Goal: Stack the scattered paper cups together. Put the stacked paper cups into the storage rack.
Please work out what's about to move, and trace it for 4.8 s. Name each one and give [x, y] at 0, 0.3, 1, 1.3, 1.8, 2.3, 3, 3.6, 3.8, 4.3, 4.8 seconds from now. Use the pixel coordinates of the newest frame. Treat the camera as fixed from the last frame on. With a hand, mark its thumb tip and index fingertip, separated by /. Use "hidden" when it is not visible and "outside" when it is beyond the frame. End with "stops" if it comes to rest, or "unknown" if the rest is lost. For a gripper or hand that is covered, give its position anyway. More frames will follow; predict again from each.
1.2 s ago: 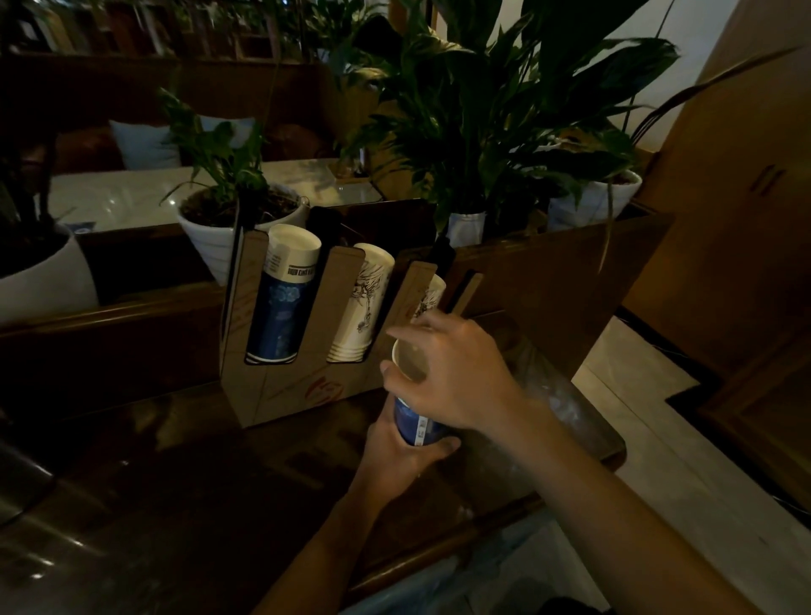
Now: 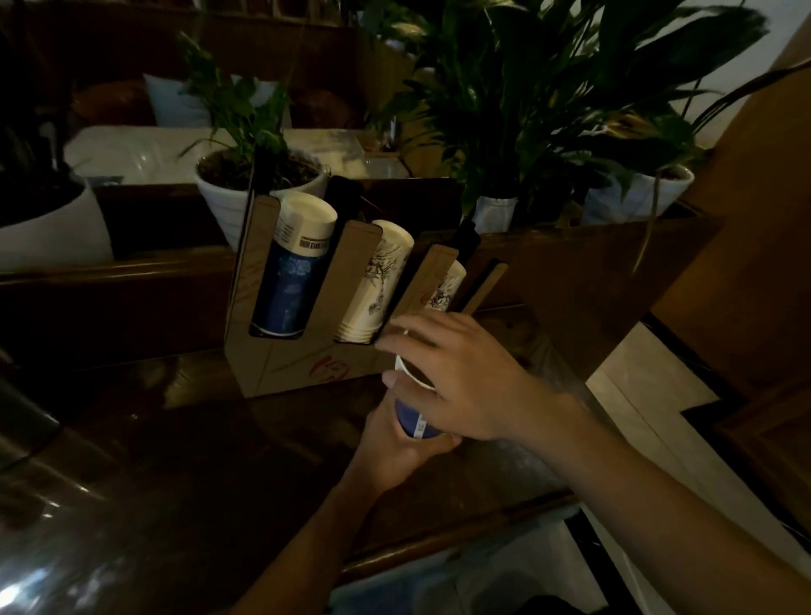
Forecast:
stack of blue paper cups: [417, 412] [414, 414] [421, 414] [428, 416] [412, 410] [368, 403] [281, 422] [264, 392] [275, 367] [328, 355] [415, 223]
left hand: [462, 434]/[422, 376] [462, 435]/[425, 367] [453, 436]/[420, 385] [456, 441]/[418, 385] [448, 433]/[418, 378] [374, 456]/[344, 381] [237, 411]/[220, 356] [235, 425]/[238, 372] [236, 430]/[236, 360] [314, 402]/[301, 339] [331, 418]/[318, 386]
right hand: [388, 373]/[383, 344] [398, 373]/[378, 339] [360, 366]/[353, 358] [356, 359]/[366, 378] [375, 380]/[359, 337] [369, 374]/[362, 342] [320, 426]/[313, 385] [259, 403]/[270, 350] [273, 377]/[293, 328] [348, 323]/[357, 297] [454, 187]/[443, 173]

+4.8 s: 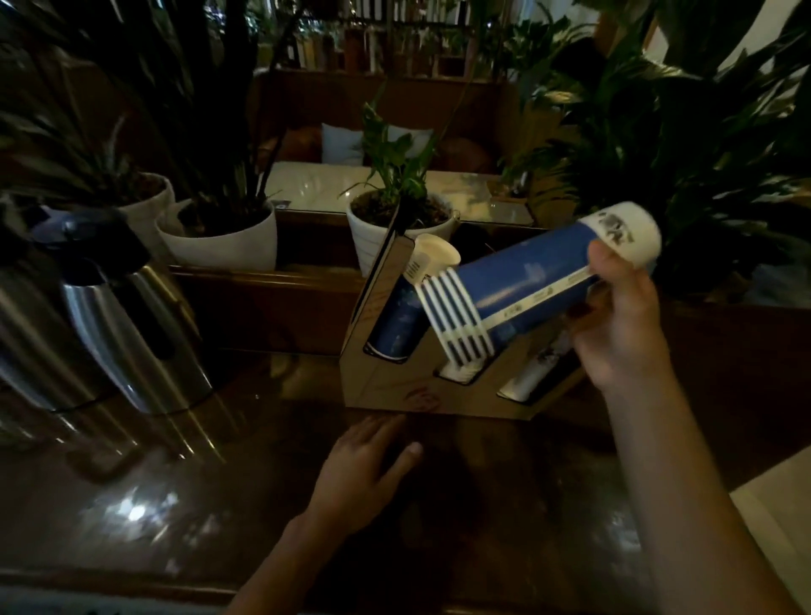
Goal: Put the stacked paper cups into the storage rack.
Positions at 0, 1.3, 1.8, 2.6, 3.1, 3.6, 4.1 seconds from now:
stack of blue paper cups: [539, 279] [443, 228] [421, 275] [418, 286] [416, 292] stops
left hand: [418, 449]/[410, 413] [425, 483]/[414, 424] stops
right hand: [588, 251]/[577, 234] [448, 183]/[497, 134] [421, 228]/[448, 193] [411, 218]/[425, 195] [378, 207]/[383, 217] [401, 189]/[396, 199] [409, 177]/[408, 187]

